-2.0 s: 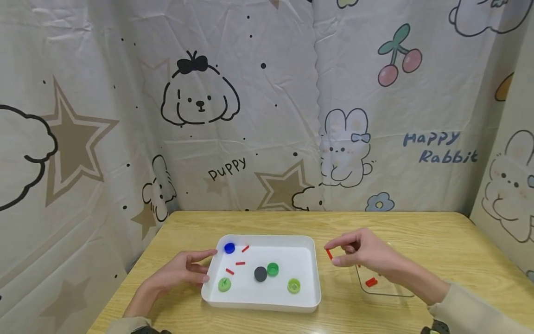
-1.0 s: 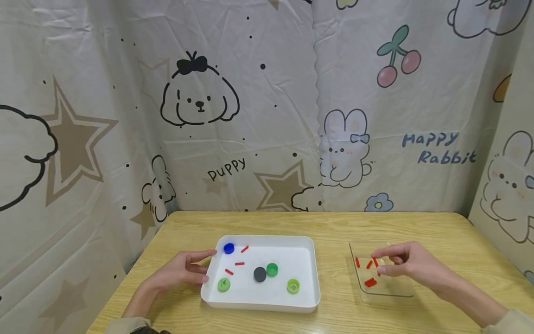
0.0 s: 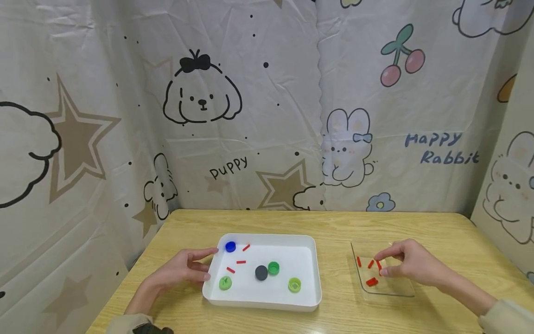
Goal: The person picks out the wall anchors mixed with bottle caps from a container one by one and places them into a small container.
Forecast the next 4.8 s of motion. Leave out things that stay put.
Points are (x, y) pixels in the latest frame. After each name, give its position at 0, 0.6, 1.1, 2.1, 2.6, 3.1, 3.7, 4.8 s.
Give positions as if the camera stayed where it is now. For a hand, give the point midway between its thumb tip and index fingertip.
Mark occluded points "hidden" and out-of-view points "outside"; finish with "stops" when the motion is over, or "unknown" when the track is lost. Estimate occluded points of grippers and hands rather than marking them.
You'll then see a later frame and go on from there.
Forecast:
red wall anchor: (379, 264) (376, 288) (376, 288) hidden hidden hidden hidden hidden
right hand: (373, 264) (368, 251) (335, 249) (275, 251) (255, 252) (246, 255) stops

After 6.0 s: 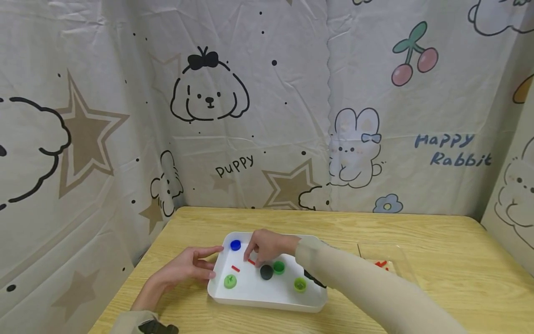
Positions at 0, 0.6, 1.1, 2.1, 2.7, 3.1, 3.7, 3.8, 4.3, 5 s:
red wall anchor: (251, 262) (251, 262) (250, 259) (262, 255) (280, 252) (299, 254) (325, 258) (329, 258) (358, 260) (388, 268)
right hand: (250, 260) (250, 261) (249, 257) (261, 253) (279, 252) (296, 253) (321, 255) (325, 255) (352, 256) (380, 264)

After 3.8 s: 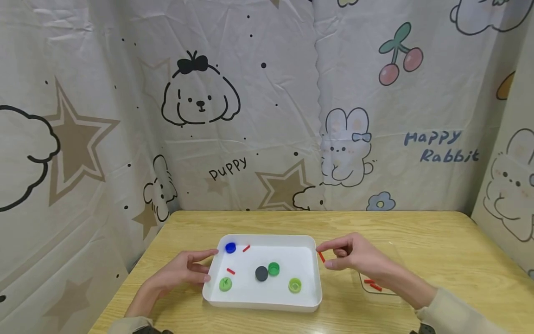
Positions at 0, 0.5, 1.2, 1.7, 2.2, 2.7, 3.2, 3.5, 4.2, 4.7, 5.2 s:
red wall anchor: (321, 257) (350, 258) (379, 265) (380, 264) (379, 264) (381, 282) (381, 282) (381, 282) hidden hidden hidden
right hand: (318, 254) (345, 255) (373, 261) (373, 264) (373, 264) (372, 256) (342, 244) (313, 247) (268, 250) (254, 249) (249, 249)

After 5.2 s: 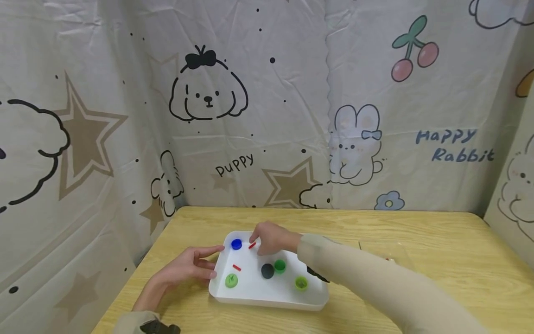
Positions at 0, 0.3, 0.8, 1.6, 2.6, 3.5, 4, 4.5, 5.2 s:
red wall anchor: (252, 245) (252, 245) (254, 250) (253, 255) (251, 257) (254, 258) (252, 256) (253, 254) (260, 252)

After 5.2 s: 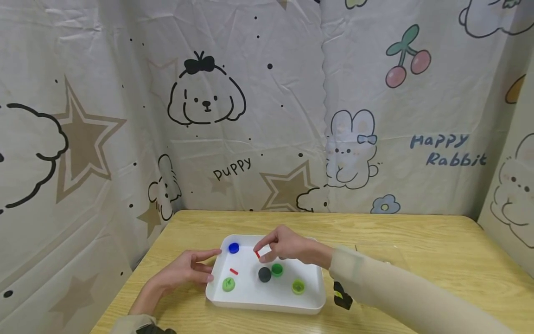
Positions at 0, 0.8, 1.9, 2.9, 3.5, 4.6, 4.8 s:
red wall anchor: (258, 255) (267, 254) (302, 259) (356, 261) (371, 265) (369, 268) (369, 270)
right hand: (257, 253) (266, 253) (299, 258) (351, 258) (367, 261) (365, 267) (365, 267)

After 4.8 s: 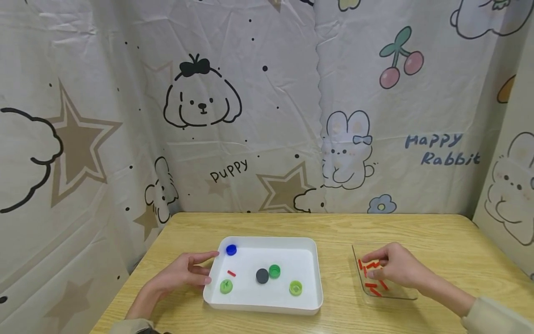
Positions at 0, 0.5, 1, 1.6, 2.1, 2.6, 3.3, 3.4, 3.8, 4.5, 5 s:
right hand: (362, 267) (354, 261) (323, 259) (285, 260) (256, 261) (245, 261) (234, 268) (233, 269) (231, 270) (232, 272) (235, 272)

